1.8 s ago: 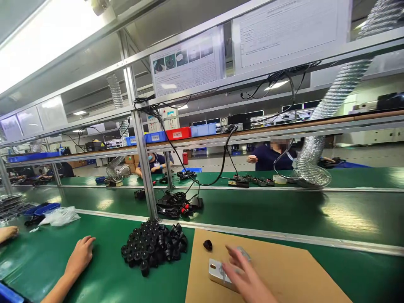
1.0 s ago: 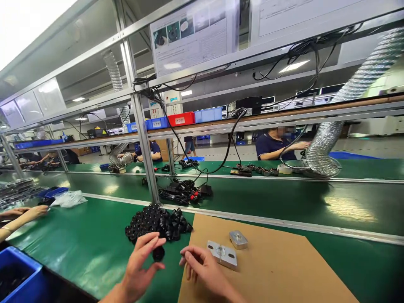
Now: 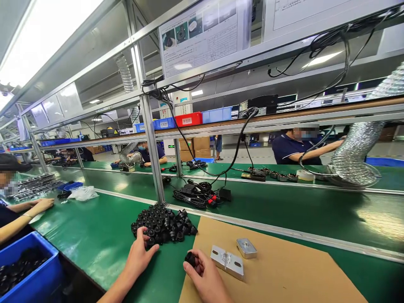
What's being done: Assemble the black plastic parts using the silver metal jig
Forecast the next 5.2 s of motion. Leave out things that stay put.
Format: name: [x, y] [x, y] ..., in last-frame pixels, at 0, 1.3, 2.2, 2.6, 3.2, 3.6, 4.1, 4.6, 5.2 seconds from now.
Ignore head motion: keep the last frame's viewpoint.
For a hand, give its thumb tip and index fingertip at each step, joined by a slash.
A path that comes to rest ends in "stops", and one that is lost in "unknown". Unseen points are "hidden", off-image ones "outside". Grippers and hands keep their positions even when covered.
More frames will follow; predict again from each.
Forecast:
black plastic cap with side tab: [191, 260] [201, 256] [198, 259] [196, 255] [198, 259] [201, 252] [218, 236] stops
black cylindrical plastic socket body: [149, 243] [185, 246] [188, 253] [187, 250] [188, 251] [192, 246] [218, 238] stops
black cylindrical plastic socket body: hidden hidden hidden hidden hidden hidden hidden [155, 234] [175, 260]
left hand: [155, 244]/[148, 231] [189, 255]/[191, 241] [191, 262]/[193, 250] [191, 259]/[193, 248] [189, 254]/[194, 246] [189, 252]/[191, 238] [173, 234]/[178, 227] [147, 243]/[157, 234] [174, 272]/[183, 261]
right hand: [184, 262]/[184, 258] [199, 257]/[192, 240] [198, 258]/[190, 248] [199, 263]/[191, 250] [200, 263]/[192, 251] [200, 257]/[196, 248] [217, 237]/[216, 237] [206, 240]/[205, 230] [188, 272]/[187, 255]

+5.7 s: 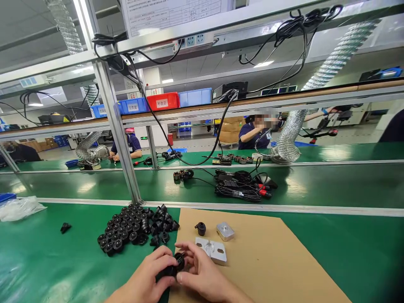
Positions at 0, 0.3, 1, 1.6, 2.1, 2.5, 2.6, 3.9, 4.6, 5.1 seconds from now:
black cylindrical plastic socket body: [170, 268] [171, 273] [172, 262] [171, 261] [170, 261] [171, 262] [171, 264] [170, 265] [169, 260] [171, 264]
left hand: [171, 280]/[180, 270] [176, 295]/[177, 261] [180, 273]/[181, 259] [177, 270]/[180, 253] [177, 270]/[179, 252] [177, 271]/[178, 253] [178, 272]/[179, 254] [179, 274]/[181, 257] [176, 269]/[178, 252] [177, 272]/[179, 255]
right hand: [181, 278]/[175, 248] [190, 273]/[182, 262] [185, 271]/[177, 259] [183, 267]/[174, 259] [184, 265]/[173, 258] [179, 275]/[176, 255] [178, 275]/[174, 259] [179, 262]/[178, 265] [177, 267]/[173, 259] [178, 256]/[175, 258]

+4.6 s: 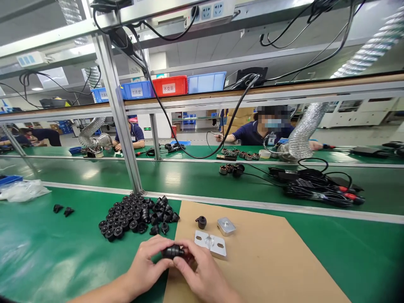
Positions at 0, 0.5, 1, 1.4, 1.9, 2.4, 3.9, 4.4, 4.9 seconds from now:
left hand: [176, 260]/[178, 245] [176, 263]/[179, 248] [176, 261]/[175, 243] [176, 262]/[178, 246] [169, 252]/[173, 238] [168, 252]/[174, 244] [172, 256]/[174, 249] [173, 258]/[175, 252] [175, 261]/[175, 251]
right hand: [177, 259]/[173, 250] [179, 249]/[175, 249] [184, 257]/[171, 254] [177, 254]/[172, 252] [179, 256]/[173, 243] [184, 261]/[170, 266] [176, 258]/[179, 260] [177, 259]/[176, 255] [180, 256]/[183, 262]

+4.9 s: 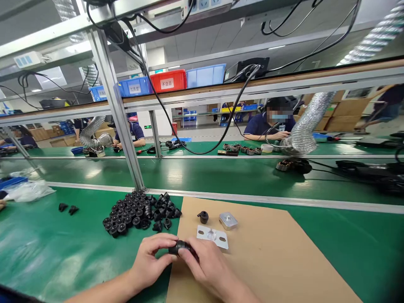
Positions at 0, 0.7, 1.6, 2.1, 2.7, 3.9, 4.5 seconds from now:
black plastic cap with side tab: [183, 247] [185, 238] [190, 216] stops
black cylindrical plastic socket body: [174, 247] [175, 238] [190, 224] stops
black plastic cap with side tab: hidden hidden [160, 239] [160, 238] [183, 244] [184, 248] [182, 248]
black cylindrical plastic socket body: hidden hidden [144, 226] [150, 224] [171, 252] [175, 248] [174, 247]
left hand: [177, 255]/[177, 246] [174, 247]/[174, 236] [136, 237]/[147, 222] [151, 231]/[158, 221] [178, 261]/[179, 230] [179, 260]/[179, 239] [178, 253]/[181, 236]
right hand: [183, 251]/[185, 257] [183, 244]/[179, 238] [189, 231]/[184, 216] [175, 250]/[170, 238] [178, 258]/[179, 247] [189, 257]/[180, 244] [189, 251]/[176, 246]

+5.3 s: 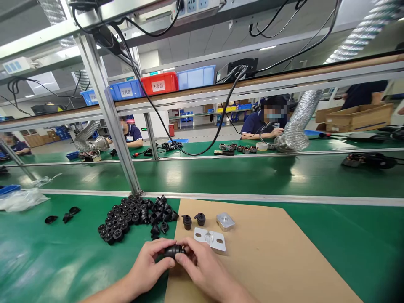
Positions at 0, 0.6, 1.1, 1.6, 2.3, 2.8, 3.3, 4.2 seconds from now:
black plastic cap with side tab: [179, 251] [179, 250] [184, 230] [182, 226] stops
black cylindrical plastic socket body: [170, 252] [171, 248] [187, 233] [187, 229] stops
black plastic cap with side tab: hidden hidden [156, 245] [156, 245] [161, 258] [172, 267] [174, 234] [170, 241]
black cylindrical plastic socket body: hidden hidden hidden [136, 223] [153, 250] [152, 244] [161, 237] [163, 242]
left hand: [177, 261]/[178, 244] [172, 254]/[176, 236] [142, 228]/[147, 212] [132, 231]/[138, 216] [157, 268]/[157, 244] [158, 260]/[155, 243] [163, 243]/[167, 232] [167, 249]/[169, 234]
right hand: [180, 257]/[176, 252] [184, 263]/[175, 244] [188, 234]/[185, 229] [171, 268]/[161, 243] [162, 262]/[162, 264] [168, 271]/[165, 267] [176, 238]/[172, 227] [177, 246]/[166, 238]

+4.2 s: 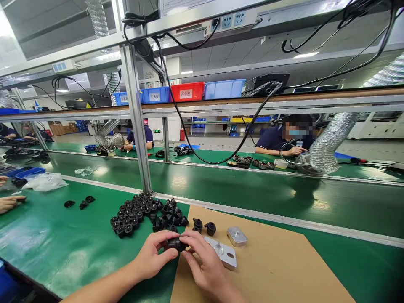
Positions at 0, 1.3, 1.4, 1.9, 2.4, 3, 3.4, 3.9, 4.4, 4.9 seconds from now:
black plastic cap with side tab: [182, 244] [181, 249] [183, 250] [181, 245] [184, 249] [185, 247] [189, 242] [191, 230] stops
black cylindrical plastic socket body: [173, 244] [173, 247] [174, 248] [173, 245] [174, 247] [176, 245] [191, 245] [194, 234] stops
black cylindrical plastic socket body: hidden hidden hidden hidden hidden hidden hidden [146, 214] [152, 224] [164, 251]
left hand: [177, 252]/[179, 237] [180, 254]/[182, 243] [180, 254]/[182, 242] [178, 252]/[180, 239] [180, 256]/[181, 241] [179, 252]/[180, 238] [165, 221]/[171, 215] [143, 219]/[151, 210] [149, 228]/[156, 220] [173, 263]/[179, 251]
right hand: [188, 251]/[179, 241] [191, 249]/[178, 239] [191, 251]/[180, 243] [185, 254]/[175, 246] [182, 250]/[185, 257] [186, 253]/[180, 243] [190, 245]/[189, 244] [195, 234]/[191, 222] [197, 238]/[192, 233] [178, 259]/[173, 256]

